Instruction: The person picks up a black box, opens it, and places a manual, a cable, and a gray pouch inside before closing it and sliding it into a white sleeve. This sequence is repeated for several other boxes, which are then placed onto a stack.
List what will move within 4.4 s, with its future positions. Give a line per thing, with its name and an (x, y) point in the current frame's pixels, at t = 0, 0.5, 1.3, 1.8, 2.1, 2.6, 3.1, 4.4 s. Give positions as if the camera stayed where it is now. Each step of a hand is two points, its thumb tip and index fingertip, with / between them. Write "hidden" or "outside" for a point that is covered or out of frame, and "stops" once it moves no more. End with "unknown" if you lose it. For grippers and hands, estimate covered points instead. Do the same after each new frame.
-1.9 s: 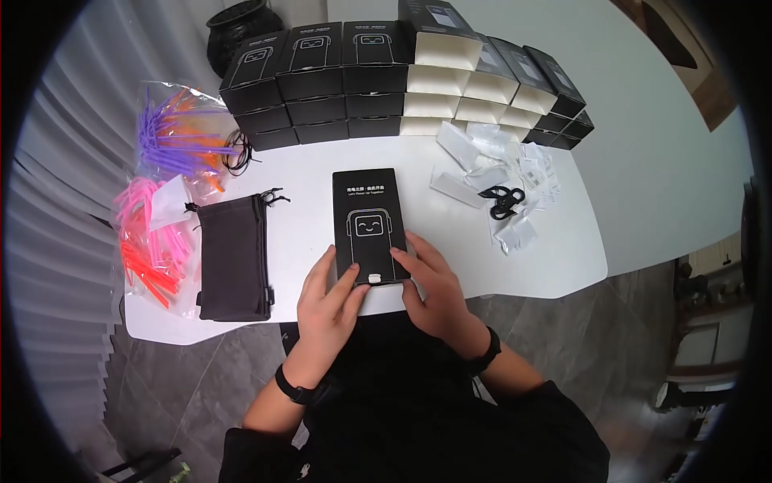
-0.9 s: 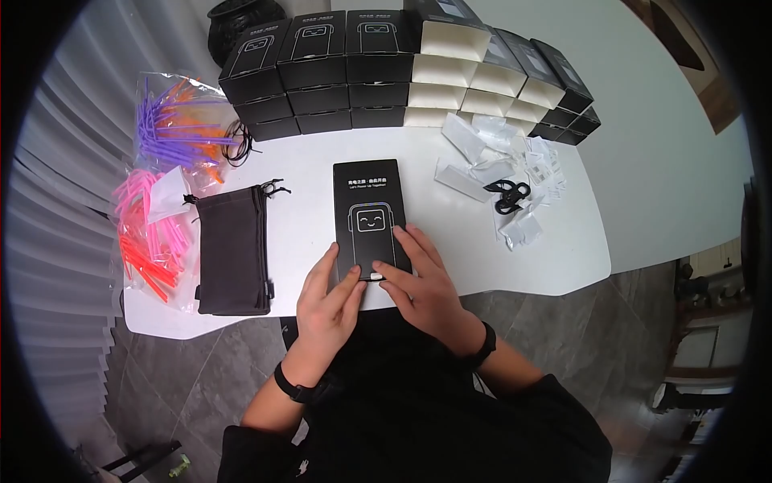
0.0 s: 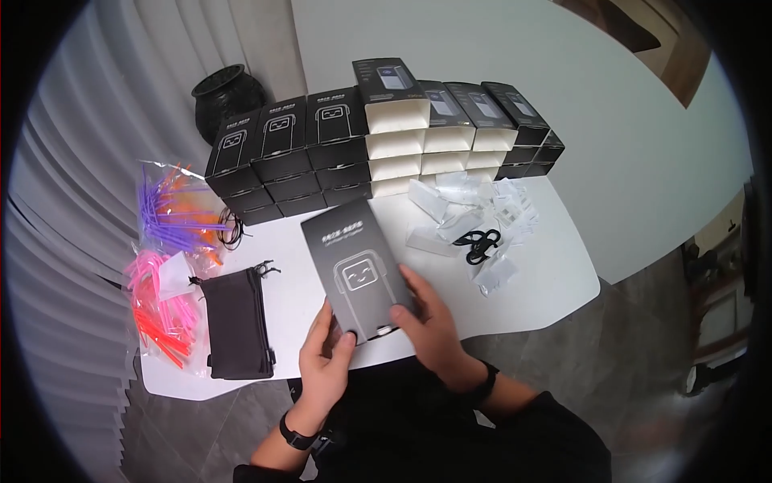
black box with smiley print: (359, 274) (434, 170) (428, 161) (440, 209) (414, 274) (400, 313) (399, 318) hidden
printed box sleeve with white interior: (391, 89) (391, 89) (385, 92) (369, 100) (306, 164) (270, 237) (299, 281) (337, 318)
left hand: (349, 334)/(333, 299) (364, 91)/(348, 74) (358, 52)/(345, 51) (316, 40)/(315, 40) (220, 113)/(220, 109) (175, 218)/(176, 212) (211, 267)/(207, 254) (284, 336)/(263, 283)
right hand: (392, 310)/(399, 271) (458, 206)/(464, 184) (452, 201)/(465, 182) (477, 256)/(475, 218) (470, 305)/(455, 260) (461, 324)/(433, 287) (448, 299)/(428, 282) (399, 260)/(375, 251)

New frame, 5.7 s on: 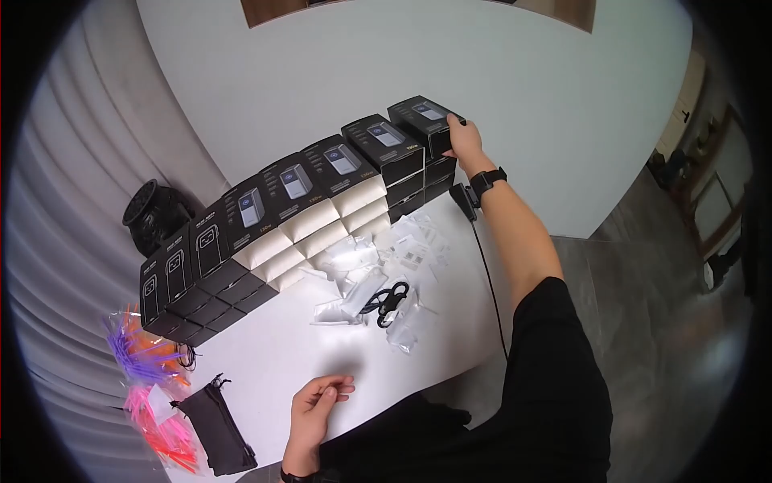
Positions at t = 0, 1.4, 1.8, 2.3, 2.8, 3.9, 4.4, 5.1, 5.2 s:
black box with smiley print: (151, 293) (151, 293) (153, 296) (135, 329) (243, 395) (273, 398) (276, 390) (288, 392) (289, 392)
left hand: (332, 388)/(342, 378) (112, 333)/(110, 323) (135, 314)/(142, 310) (126, 354)/(124, 345) (246, 443)/(236, 426) (270, 407)/(265, 399) (267, 410)/(256, 401) (264, 425)/(256, 411) (265, 427)/(258, 410)
right hand: (449, 115)/(451, 126) (202, 293)/(186, 274) (177, 341)/(174, 311) (162, 368)/(149, 334) (294, 451)/(277, 418) (271, 388)/(248, 381) (294, 400)/(279, 396) (329, 407)/(310, 390) (328, 409)/(306, 392)

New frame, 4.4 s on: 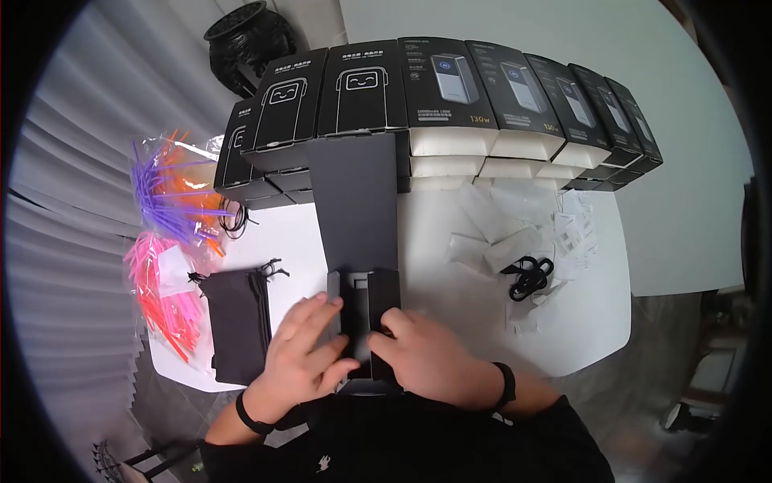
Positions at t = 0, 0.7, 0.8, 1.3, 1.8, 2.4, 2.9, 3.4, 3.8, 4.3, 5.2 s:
white folded paper manual: (575, 235) (575, 235) (575, 235) (575, 235) (575, 235) (571, 239) (571, 238) (580, 248) (433, 366) (378, 374) (367, 336)
left hand: (357, 363)/(341, 343) (324, 362)/(323, 342) (325, 364)/(327, 343) (333, 374)/(331, 349) (334, 376)/(323, 348) (407, 407)/(423, 369) (415, 383)/(423, 345) (406, 391)/(412, 356) (392, 433)/(401, 362) (365, 405)/(377, 386) (339, 391)/(338, 376)
right hand: (394, 356)/(374, 343) (417, 366)/(410, 342) (417, 370)/(406, 343) (414, 374)/(410, 344) (448, 381)/(443, 356) (569, 242)/(577, 215) (570, 239)/(564, 213) (604, 238)/(600, 223) (497, 375)/(501, 356) (395, 395)/(412, 380) (368, 325)/(357, 307)

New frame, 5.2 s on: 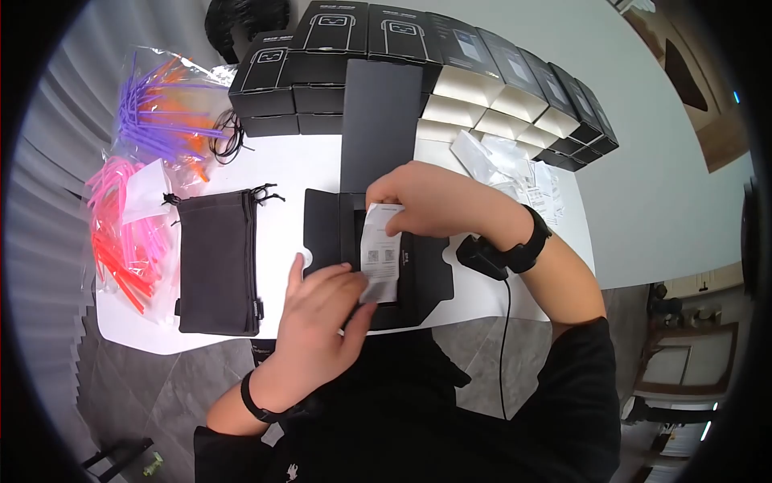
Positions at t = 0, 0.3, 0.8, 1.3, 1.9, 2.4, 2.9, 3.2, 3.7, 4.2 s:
gray drawstring pouch: (217, 262) (217, 262) (217, 262) (217, 262) (219, 267) (211, 271) (320, 258) (375, 268) (384, 265) (390, 266)
left hand: (361, 308)/(364, 285) (386, 329)/(373, 295) (381, 334)/(368, 297) (193, 214)/(188, 206) (197, 208)/(201, 203) (190, 207)/(189, 203) (293, 274)/(326, 255) (372, 289)/(399, 279) (370, 294)/(387, 282) (377, 291)/(391, 277)
right hand: (392, 231)/(380, 214) (385, 249)/(374, 230) (412, 230)/(405, 206) (356, 234)/(341, 211) (290, 255)/(279, 226) (324, 251)/(307, 226) (406, 309)/(375, 289) (434, 324)/(427, 311) (533, 212)/(521, 203) (527, 226)/(527, 213)

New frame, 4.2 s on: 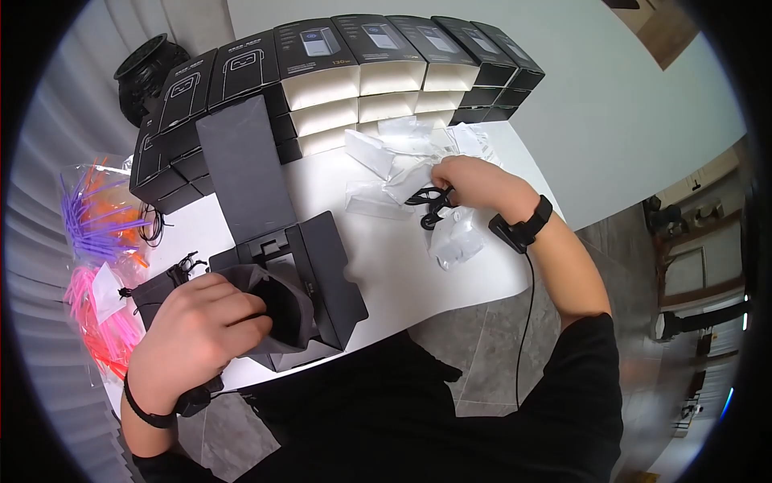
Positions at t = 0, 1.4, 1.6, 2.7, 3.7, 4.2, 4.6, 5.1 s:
gray drawstring pouch: (275, 309) (223, 329) (211, 337) (221, 396) (205, 362) (222, 362) (253, 310) (215, 326)
left hand: (252, 342)/(259, 327) (190, 348)/(192, 330) (189, 360)/(192, 345) (117, 359)/(151, 334) (183, 382)/(166, 383) (131, 327)/(161, 301) (235, 342)/(248, 326) (165, 319)/(178, 300)
right hand: (455, 201)/(450, 188) (249, 315)/(247, 292) (207, 309)/(211, 297) (210, 349)/(200, 355) (246, 350)/(213, 293) (236, 327)/(235, 304) (265, 313)/(260, 298) (256, 277)/(232, 263)

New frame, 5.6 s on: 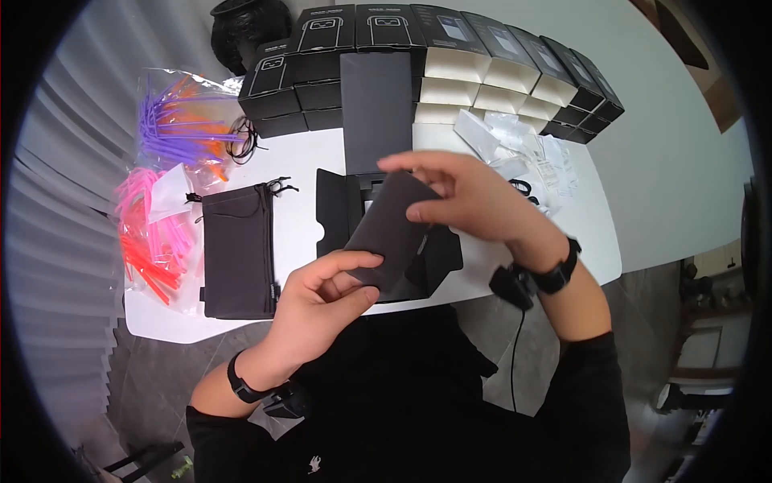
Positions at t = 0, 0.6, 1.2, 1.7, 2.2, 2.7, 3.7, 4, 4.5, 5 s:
black box with smiley print: (385, 237) (385, 237) (385, 237) (385, 229) (383, 231) (390, 210) (388, 210) (389, 211) (404, 201) (620, 50)
left hand: (371, 290)/(378, 263) (392, 313)/(400, 281) (408, 315)/(399, 265) (317, 262)/(319, 217) (392, 311)/(390, 250) (391, 286)/(394, 235) (373, 276)/(371, 255) (371, 272)/(369, 257) (380, 278)/(362, 218) (550, 182)/(554, 150)
right hand: (415, 223)/(385, 171) (390, 218)/(370, 196) (398, 238)/(399, 231) (463, 218)/(452, 202) (421, 242)/(411, 224) (422, 137)/(415, 118) (424, 274)/(416, 251) (415, 268)/(414, 254) (440, 264)/(454, 216) (660, 81)/(641, 62)

